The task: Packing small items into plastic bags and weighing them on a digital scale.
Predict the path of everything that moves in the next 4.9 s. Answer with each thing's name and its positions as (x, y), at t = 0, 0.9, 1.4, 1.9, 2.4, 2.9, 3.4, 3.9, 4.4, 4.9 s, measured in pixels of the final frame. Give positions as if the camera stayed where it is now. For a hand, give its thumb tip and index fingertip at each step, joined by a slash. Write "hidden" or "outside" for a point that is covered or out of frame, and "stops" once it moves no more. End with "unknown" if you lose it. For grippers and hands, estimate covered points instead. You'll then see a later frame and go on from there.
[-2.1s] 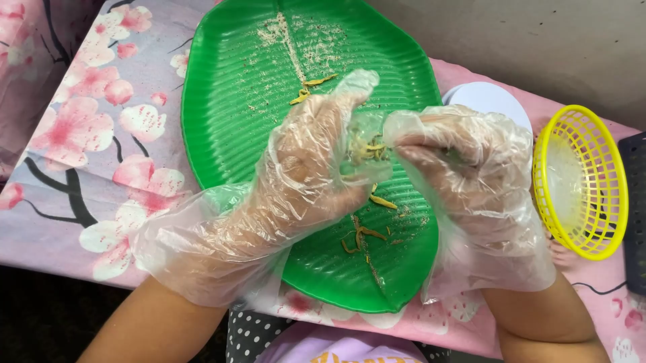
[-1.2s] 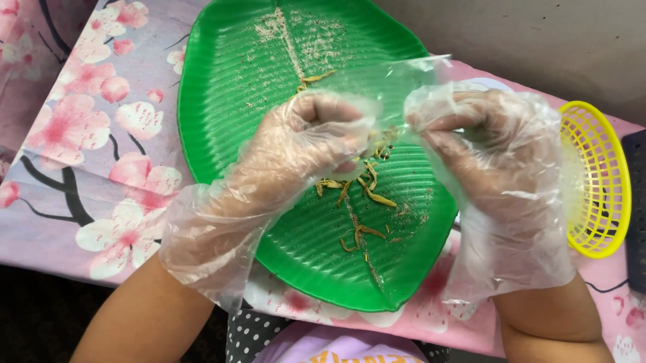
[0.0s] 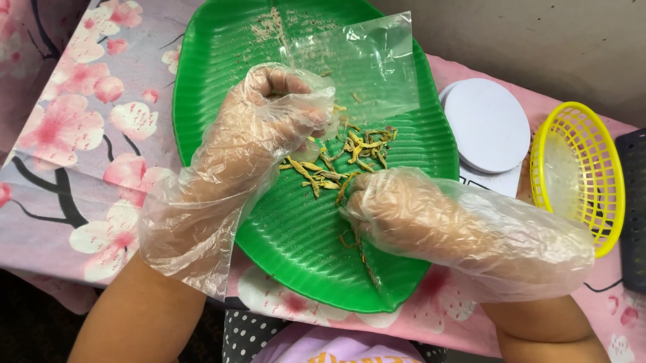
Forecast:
small clear plastic bag: (357, 71) (350, 56) (403, 113) (400, 109) (394, 122) (396, 126) (395, 143) (400, 144) (387, 131) (347, 52)
bunch of thin brownish dried strips: (352, 232) (387, 178) (525, 64) (483, 76) (418, 119) (414, 136) (394, 159) hidden hidden hidden
left hand: (314, 120)/(300, 96) (309, 110)/(295, 81) (365, 149)/(349, 133) (361, 147)/(343, 132) (360, 149)/(357, 131) (365, 167)/(372, 144) (371, 177)/(378, 152) (373, 183)/(374, 157) (368, 165)/(363, 141) (312, 97)/(293, 82)
right hand: (373, 217)/(368, 210) (396, 183)/(391, 178) (516, 87)/(531, 75) (479, 102)/(498, 96) (492, 132)/(411, 119) (465, 169)/(439, 136) (440, 185)/(408, 143) (426, 194)/(406, 150) (413, 168)/(411, 160) (421, 110)/(422, 107)

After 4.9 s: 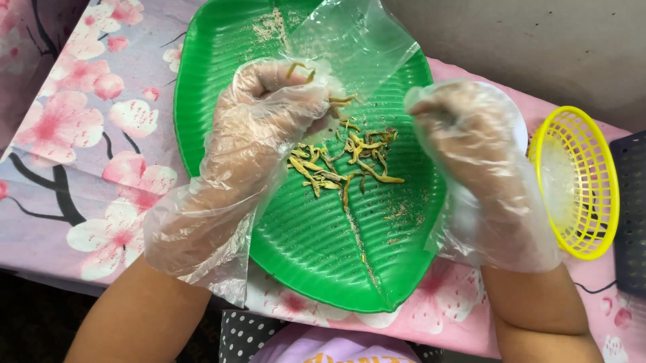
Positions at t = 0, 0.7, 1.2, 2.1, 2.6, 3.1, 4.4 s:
small clear plastic bag: (348, 58) (359, 65) (358, 62) (394, 118) (384, 112) (312, 45) (332, 52)
small curved dried strip: (384, 135) (375, 141) (386, 120) (392, 127) hidden hidden hidden
left hand: (314, 102)/(295, 87) (320, 119)/(298, 103) (321, 106)/(306, 98) (346, 144)/(340, 122) (362, 151)/(374, 132) (294, 69)/(286, 59) (302, 86)/(304, 78)
right hand: (420, 115)/(421, 113) (390, 148)/(390, 143) (409, 130)/(410, 121) (501, 112)/(443, 126) (428, 150)/(412, 146) (427, 108)/(423, 89) (380, 46)/(391, 40)

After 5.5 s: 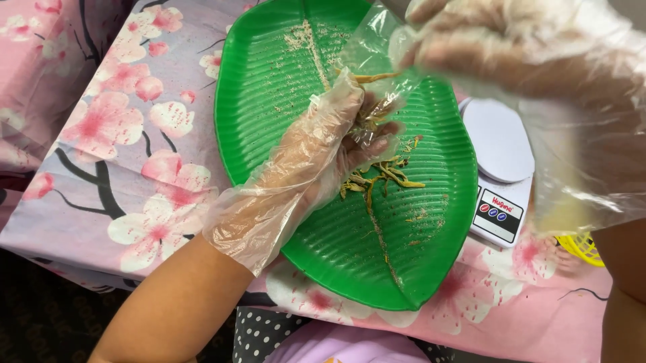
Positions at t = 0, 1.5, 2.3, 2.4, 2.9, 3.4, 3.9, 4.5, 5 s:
small clear plastic bag: (373, 76) (407, 130) (372, 68) (360, 54) (346, 53) (362, 64) (402, 139) (417, 155) (416, 172)
small yellowish dried piece: hidden hidden hidden hidden hidden (394, 157) (477, 117) (424, 167) hidden
left hand: (354, 99)/(370, 92) (378, 119)/(401, 124) (362, 112)/(351, 96) (351, 101)/(338, 85) (337, 102)/(320, 83) (348, 113)/(335, 94) (380, 166)/(372, 149) (380, 179)/(387, 163) (388, 184)/(385, 170)
right hand: (418, 79)/(404, 65) (620, 142)/(605, 139) (470, 45)/(474, 27) (455, 84)/(447, 67) (417, 144)/(411, 137) (411, 167)/(401, 157) (481, 132)/(485, 121) (487, 129)/(463, 138) (453, 196)/(417, 168)

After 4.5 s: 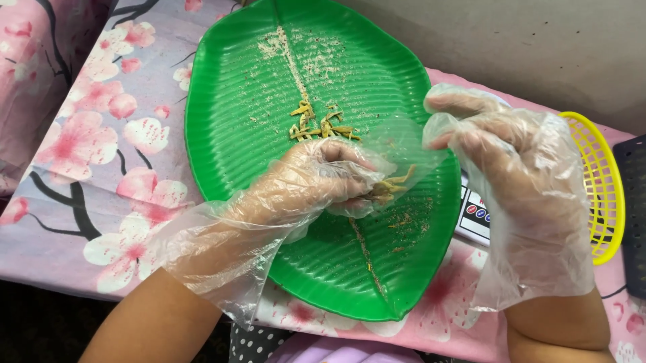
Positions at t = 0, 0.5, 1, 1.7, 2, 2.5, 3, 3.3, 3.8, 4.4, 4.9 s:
small clear plastic bag: (399, 161) (399, 178) (395, 183) (401, 175) (396, 159) (508, 123) (484, 137) (484, 137) (484, 137) (517, 120) outside
left hand: (361, 189)/(369, 171) (370, 194)/(367, 179) (364, 196)/(368, 173) (364, 218)/(371, 188) (361, 197)/(360, 181) (369, 169)/(350, 181) (371, 176)/(358, 191) (373, 180)/(365, 191) (370, 179)/(364, 186) (377, 194)/(387, 174) (379, 199)/(387, 177)
right hand: (462, 141)/(440, 149) (436, 204)/(397, 178) (421, 209)/(404, 200) (438, 203)/(432, 195) (418, 179)/(433, 155) (538, 146)/(584, 94) (551, 132)/(581, 102) (561, 127)/(589, 107) (511, 133)/(547, 115) (543, 122)/(564, 119) unknown

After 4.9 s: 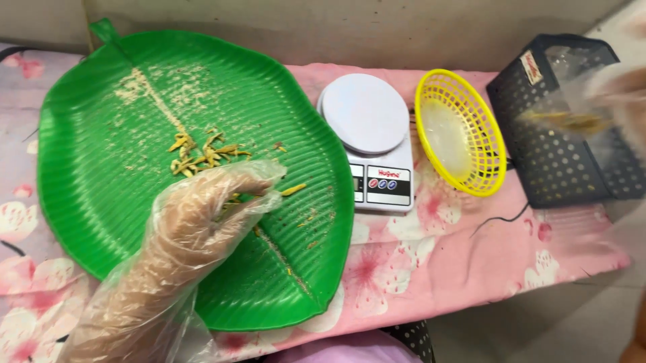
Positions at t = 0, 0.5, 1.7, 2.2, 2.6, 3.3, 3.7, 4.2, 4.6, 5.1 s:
small clear plastic bag: (531, 127) (627, 150) hidden hidden hidden hidden hidden hidden hidden hidden
small clear plastic bag: hidden hidden hidden hidden hidden (439, 131) (443, 138) (449, 129) (296, 152) (295, 177)
left hand: (265, 209)/(264, 185) (269, 213)/(270, 182) (275, 207)/(277, 181) (278, 206)/(277, 182) (302, 225)/(309, 190) (320, 203)/(327, 168) (300, 208)/(308, 174) (311, 209)/(308, 166) (295, 194)/(268, 116) (268, 204)/(267, 153)

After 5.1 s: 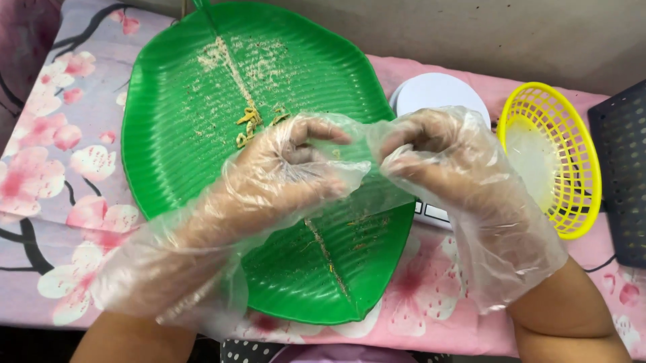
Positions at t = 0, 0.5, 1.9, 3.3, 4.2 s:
small clear plastic bag: (365, 173) (362, 184) (305, 151) (322, 139) (345, 156)
long bent yellow dried strip: (345, 182) (345, 182) (345, 182) (386, 130) (349, 166)
left hand: (335, 195)/(344, 144) (351, 202)/(346, 148) (278, 150)/(268, 147) (299, 150)/(296, 143) (299, 117)/(331, 129)
right hand: (394, 169)/(391, 159) (388, 154)/(426, 184) (355, 171)/(360, 168) (423, 145)/(430, 137) (379, 180)/(391, 163)

